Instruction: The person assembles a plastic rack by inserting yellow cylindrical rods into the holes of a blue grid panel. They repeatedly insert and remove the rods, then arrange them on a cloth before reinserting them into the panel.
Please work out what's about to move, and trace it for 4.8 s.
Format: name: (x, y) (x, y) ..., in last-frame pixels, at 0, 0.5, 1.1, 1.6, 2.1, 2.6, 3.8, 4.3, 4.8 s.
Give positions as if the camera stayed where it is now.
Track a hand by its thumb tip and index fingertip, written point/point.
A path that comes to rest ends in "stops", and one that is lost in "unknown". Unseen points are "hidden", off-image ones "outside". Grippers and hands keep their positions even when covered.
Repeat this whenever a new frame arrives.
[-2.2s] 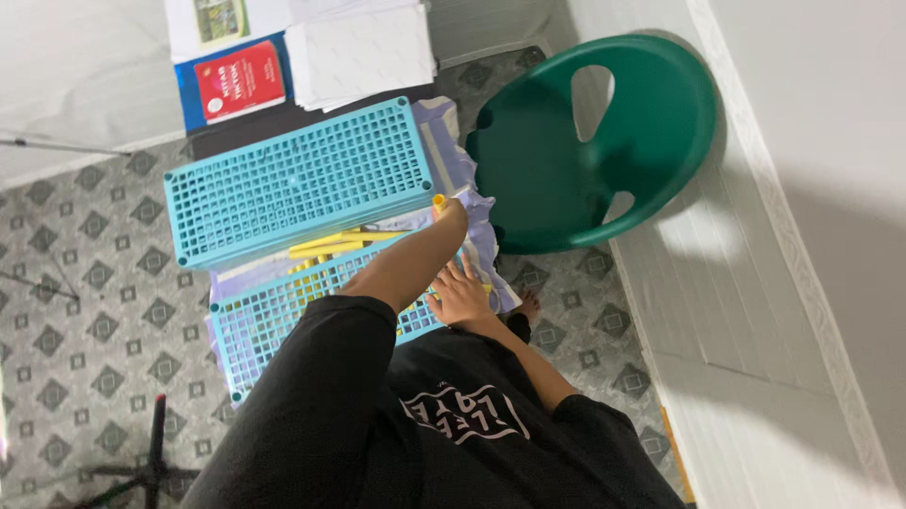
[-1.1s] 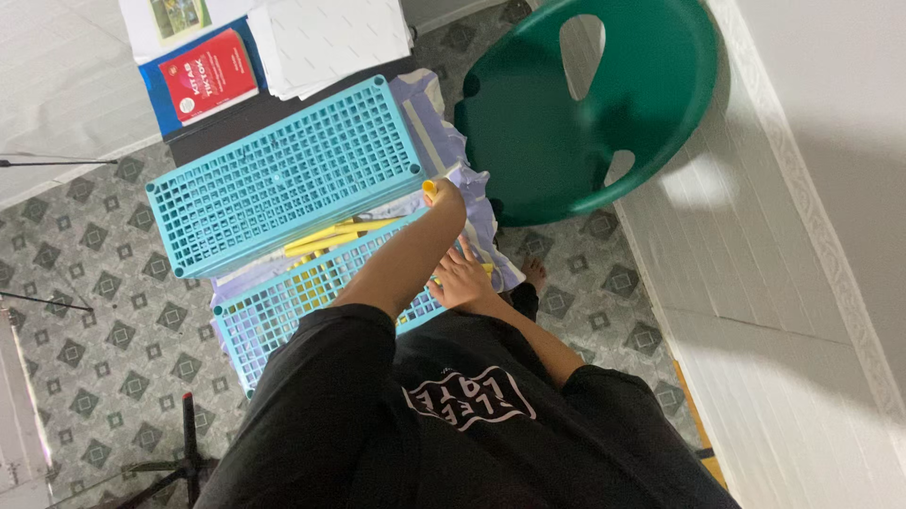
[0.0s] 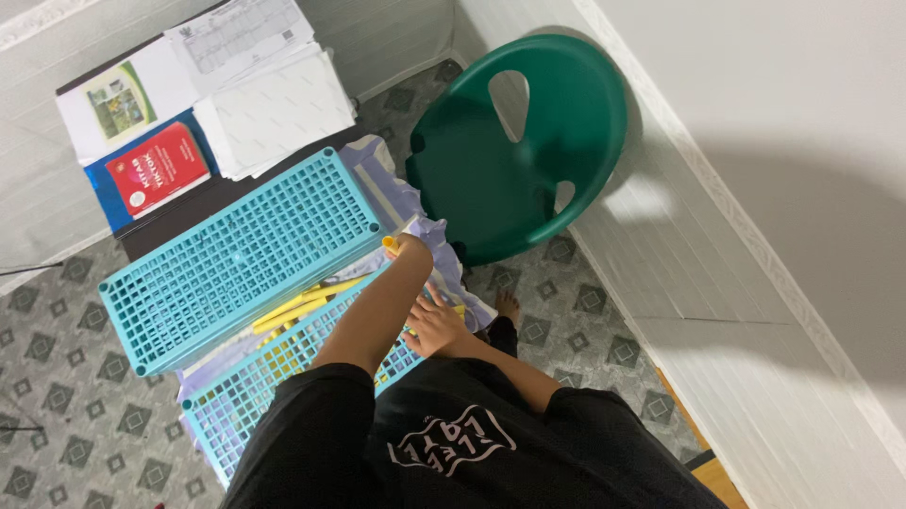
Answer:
long yellow rod: (392, 247) (397, 238) (397, 247) (406, 241) (417, 233) (406, 235) (432, 216) (424, 215) (420, 219)
left hand: (419, 259)/(417, 252) (419, 264)/(417, 256) (425, 251)/(423, 243) (401, 298)/(372, 271) (404, 297)/(372, 272) (405, 299)/(373, 273) (413, 284)/(380, 261) (409, 284)/(376, 260) (406, 287)/(374, 264)
right hand: (404, 334)/(399, 304) (408, 329)/(408, 310) (404, 334)/(394, 306) (433, 261)/(442, 240) (393, 225)/(412, 242) (383, 246)/(392, 234) (436, 213)/(440, 210) (412, 205)/(435, 206) (418, 220)/(423, 210)

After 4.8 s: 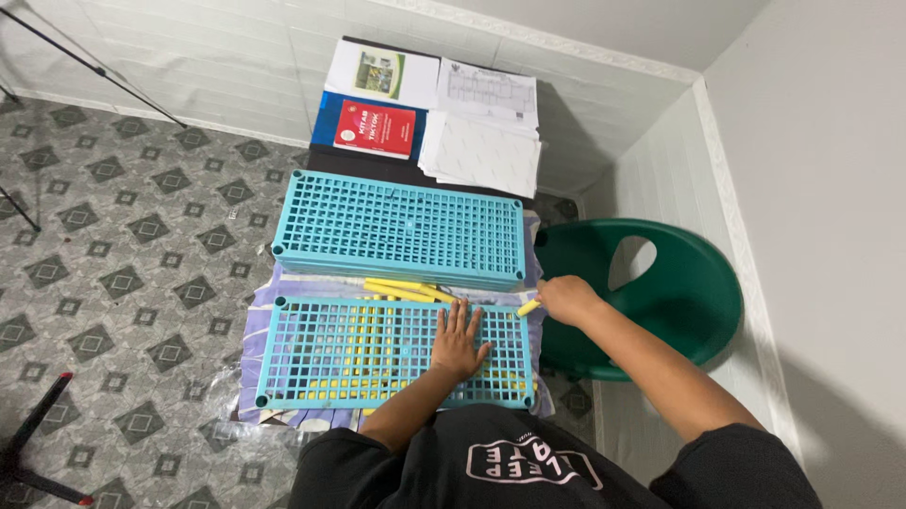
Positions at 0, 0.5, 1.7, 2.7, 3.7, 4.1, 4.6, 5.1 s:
long yellow rod: (539, 301) (529, 304) (525, 302) (533, 290) (532, 286) (530, 284) (536, 282) (544, 281)
left hand: (491, 342)/(477, 305) (490, 343)/(477, 306) (488, 342)/(473, 307) (490, 336)/(475, 301) (489, 331)/(472, 298) (486, 329)/(470, 295) (488, 323)/(475, 287) (493, 323)/(482, 287)
right hand: (541, 301)/(547, 297) (532, 305)/(536, 305) (529, 306)/(528, 299) (538, 288)/(539, 287) (536, 286)/(535, 280) (537, 286)/(531, 280) (535, 269)/(553, 284) (554, 281)/(556, 277)

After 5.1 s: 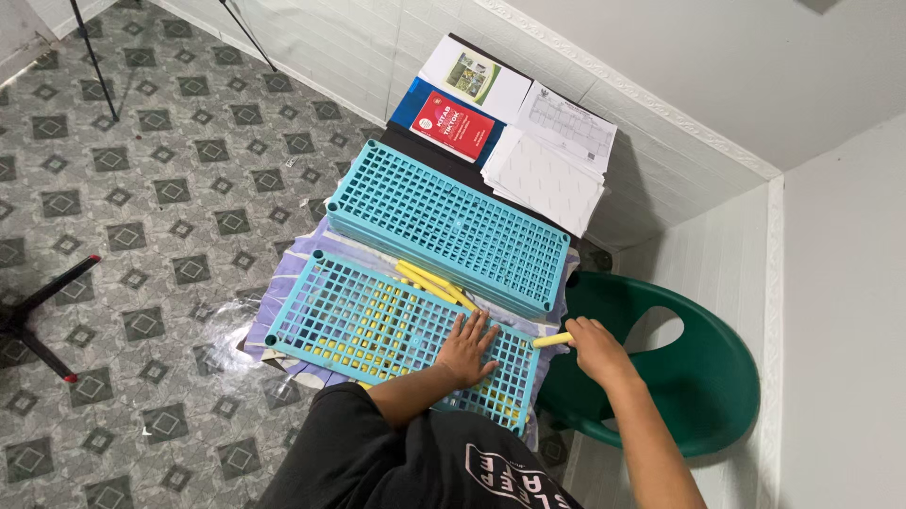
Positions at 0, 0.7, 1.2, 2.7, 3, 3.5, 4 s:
long yellow rod: (561, 338) (564, 349) (561, 360) (561, 357) (538, 346) (508, 336) (500, 343)
left hand: (497, 363)/(496, 324) (500, 370)/(499, 330) (499, 377)/(498, 338) (497, 380)/(497, 341) (499, 380)/(499, 340) (498, 379)/(498, 341) (489, 386)/(493, 348)
right hand: (571, 341)/(573, 337) (567, 342)/(579, 346) (573, 362)/(567, 353) (580, 361)/(578, 353) (569, 355)/(573, 346) (541, 352)/(551, 343) (543, 396)/(539, 393)

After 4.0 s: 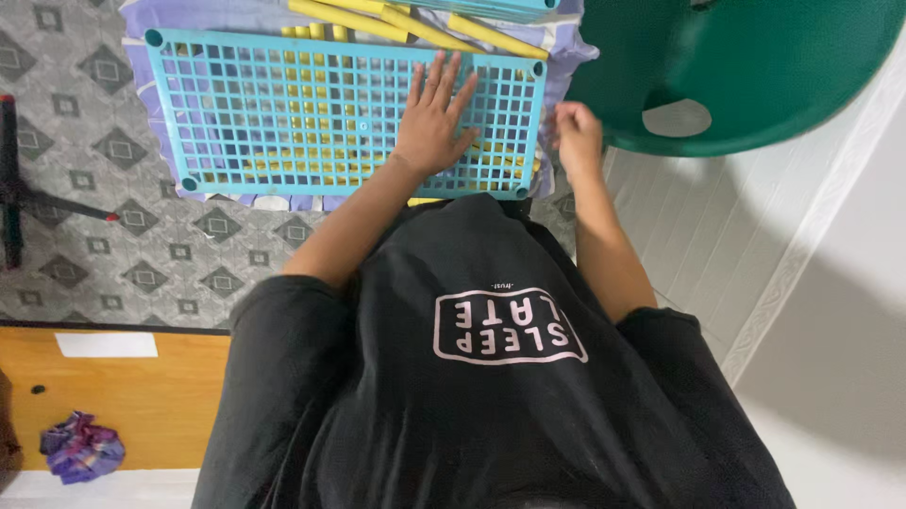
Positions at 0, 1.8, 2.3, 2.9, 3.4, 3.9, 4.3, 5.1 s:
blue plastic grid panel: (350, 117) hidden hidden (350, 106) (375, 119) (388, 135) (382, 139) (396, 143)
short yellow rack foot: hidden hidden hidden (562, 166) (591, 189) (599, 183) (594, 187) (603, 185)
short yellow rack foot: hidden hidden hidden (525, 164) (543, 195) (549, 196) stops
right hand: (560, 113)/(555, 111) (504, 206)/(511, 191) (531, 233)/(522, 223) (506, 243)/(508, 239) (617, 195)/(575, 186) (610, 181)/(585, 192) (605, 186)/(583, 195) (601, 180)/(587, 195)

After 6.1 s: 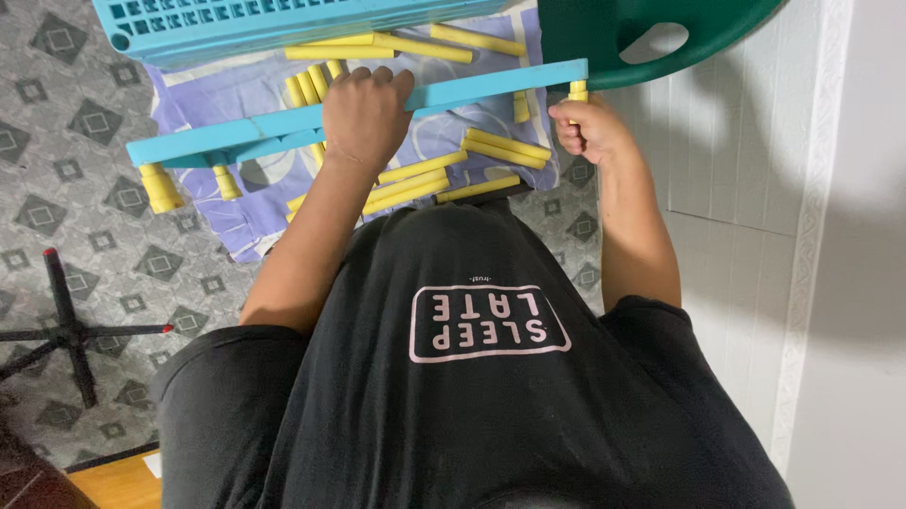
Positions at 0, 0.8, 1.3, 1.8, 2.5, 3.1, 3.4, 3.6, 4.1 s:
short yellow rack foot: (521, 107) (514, 112) (514, 104) (515, 97) (513, 96) (511, 95) (509, 99) stops
right hand: (555, 110)/(572, 121) (546, 94)/(568, 106) (552, 90)/(567, 101) (559, 81)/(574, 88) (560, 87)/(574, 93) (556, 92)/(570, 97) (555, 91)/(566, 99) (566, 86)/(578, 90) (567, 85)/(579, 89)

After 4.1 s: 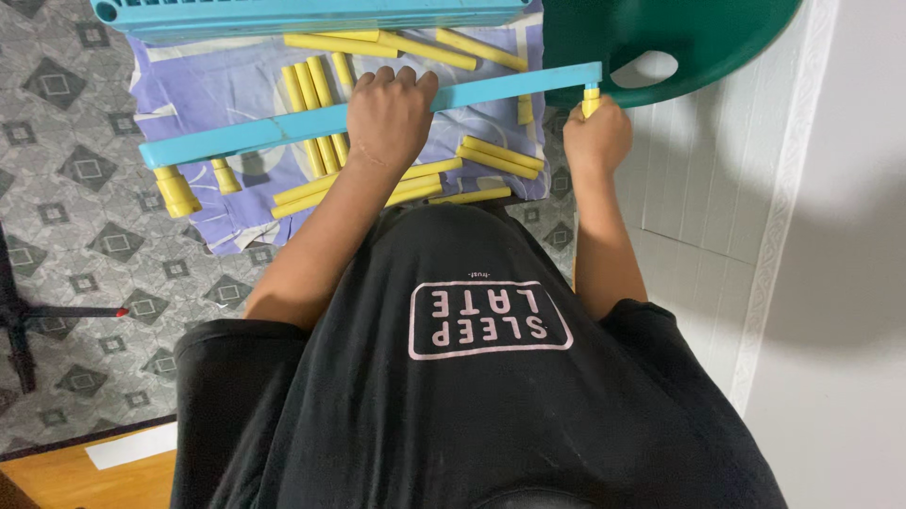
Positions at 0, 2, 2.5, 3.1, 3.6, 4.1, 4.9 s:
blue plastic grid panel: (375, 113) hidden (361, 112) (390, 122) (392, 133) (391, 126) (393, 118)
short yellow rack foot: (590, 106) (525, 185) (524, 189) (543, 195) stops
short yellow rack foot: (525, 110) hidden (534, 109) (545, 160) (540, 130) (560, 128) (568, 126)
right hand: (579, 107)/(590, 112) (512, 191)/(520, 175) (508, 191)/(525, 173) (537, 146)/(533, 161) (525, 135)/(534, 145) (542, 129)/(552, 136) (551, 124)/(563, 133)

